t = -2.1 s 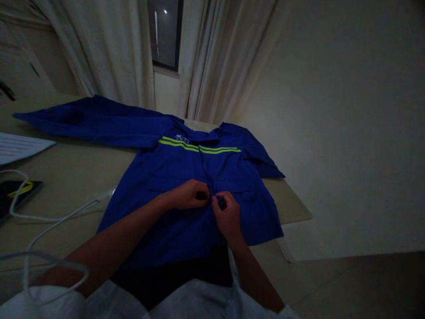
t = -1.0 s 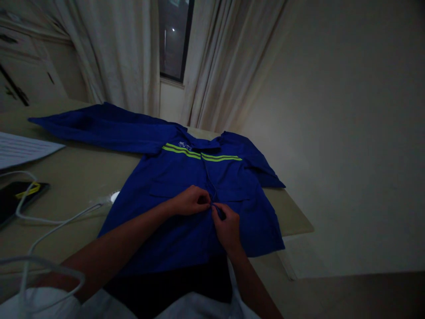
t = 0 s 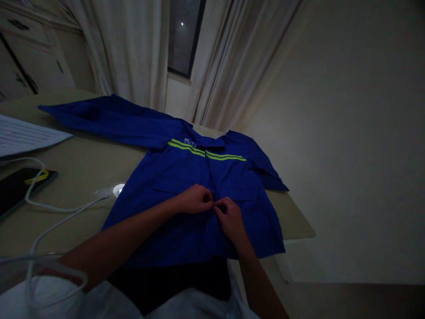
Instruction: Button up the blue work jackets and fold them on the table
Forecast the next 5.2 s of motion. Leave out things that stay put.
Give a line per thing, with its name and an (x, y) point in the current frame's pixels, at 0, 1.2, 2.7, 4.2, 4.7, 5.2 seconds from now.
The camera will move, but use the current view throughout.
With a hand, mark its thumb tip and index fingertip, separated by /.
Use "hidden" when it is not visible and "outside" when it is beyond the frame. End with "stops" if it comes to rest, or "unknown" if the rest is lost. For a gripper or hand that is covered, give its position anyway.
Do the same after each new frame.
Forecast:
blue work jacket with neon stripes: (204, 183) (205, 183) (204, 182) (202, 183) (192, 187) (197, 185)
left hand: (211, 204)/(210, 207) (213, 201)/(211, 195) (216, 197)/(209, 194) (202, 215)/(208, 204) unknown
right hand: (214, 206)/(213, 207) (215, 204)/(213, 206) (213, 205)/(213, 202) (236, 154)/(234, 145) (227, 162)/(222, 155) (222, 162)/(222, 153)

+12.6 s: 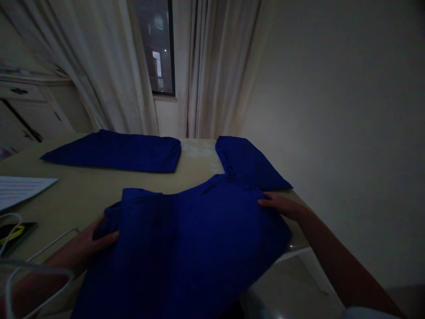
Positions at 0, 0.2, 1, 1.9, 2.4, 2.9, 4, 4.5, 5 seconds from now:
blue work jacket with neon stripes: (186, 244) (182, 247) (252, 160) (243, 149) stops
blue work jacket with neon stripes: (120, 152) (120, 152) (120, 152) (187, 192) (195, 223) (191, 226) (179, 212) (198, 208) (179, 210)
left hand: (119, 227)/(122, 207) (117, 226)/(128, 206) (197, 185)/(192, 173) (145, 173)/(136, 171) (112, 195)/(114, 198) (156, 175)/(152, 174) (141, 167)/(140, 161) (179, 160)/(181, 161) (98, 136)/(99, 133)
right hand: (259, 200)/(254, 197) (252, 206)/(247, 195) (231, 162)/(235, 157) (228, 164)/(228, 157) (277, 212)/(256, 192) (226, 178)/(233, 170) (193, 143)/(192, 146) (259, 151)/(267, 147) (188, 160)/(193, 150)

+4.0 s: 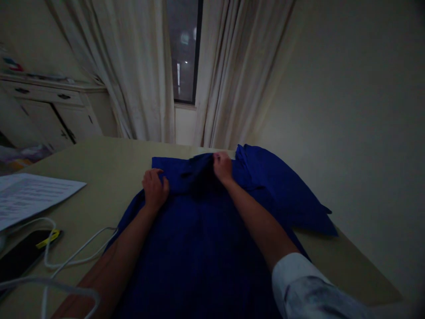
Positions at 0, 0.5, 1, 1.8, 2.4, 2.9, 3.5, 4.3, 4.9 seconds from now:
blue work jacket with neon stripes: (199, 230) (222, 231) (197, 226) (206, 221) (204, 224) stops
left hand: (165, 178)/(163, 172) (202, 173)/(203, 174) (130, 146)/(130, 142) (195, 174)/(199, 171) stops
right hand: (218, 156)/(216, 158) (291, 171)/(300, 166) (209, 172)/(214, 162) (212, 175)/(206, 166) (201, 176)/(200, 171) stops

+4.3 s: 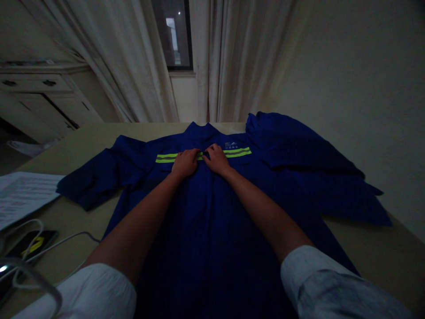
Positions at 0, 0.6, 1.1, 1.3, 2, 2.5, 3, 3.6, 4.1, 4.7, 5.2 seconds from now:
blue work jacket with neon stripes: (210, 209) (210, 209) (211, 209) (209, 212) (212, 221) (212, 223) (210, 222) (213, 226) (214, 233) (219, 260) (218, 246)
left hand: (195, 158)/(200, 151) (195, 158)/(200, 151) (202, 159)/(206, 155) (205, 158)/(207, 154) (212, 168)/(211, 160) (213, 177)/(213, 168) (214, 182)/(214, 170) (214, 182)/(213, 169) outside outside outside
right hand: (203, 156)/(204, 153) (204, 157)/(204, 153) (204, 159)/(204, 160) (207, 185)/(209, 186) (210, 259)/(214, 244) (218, 224)/(227, 210) (219, 215)/(224, 214) outside outside outside outside

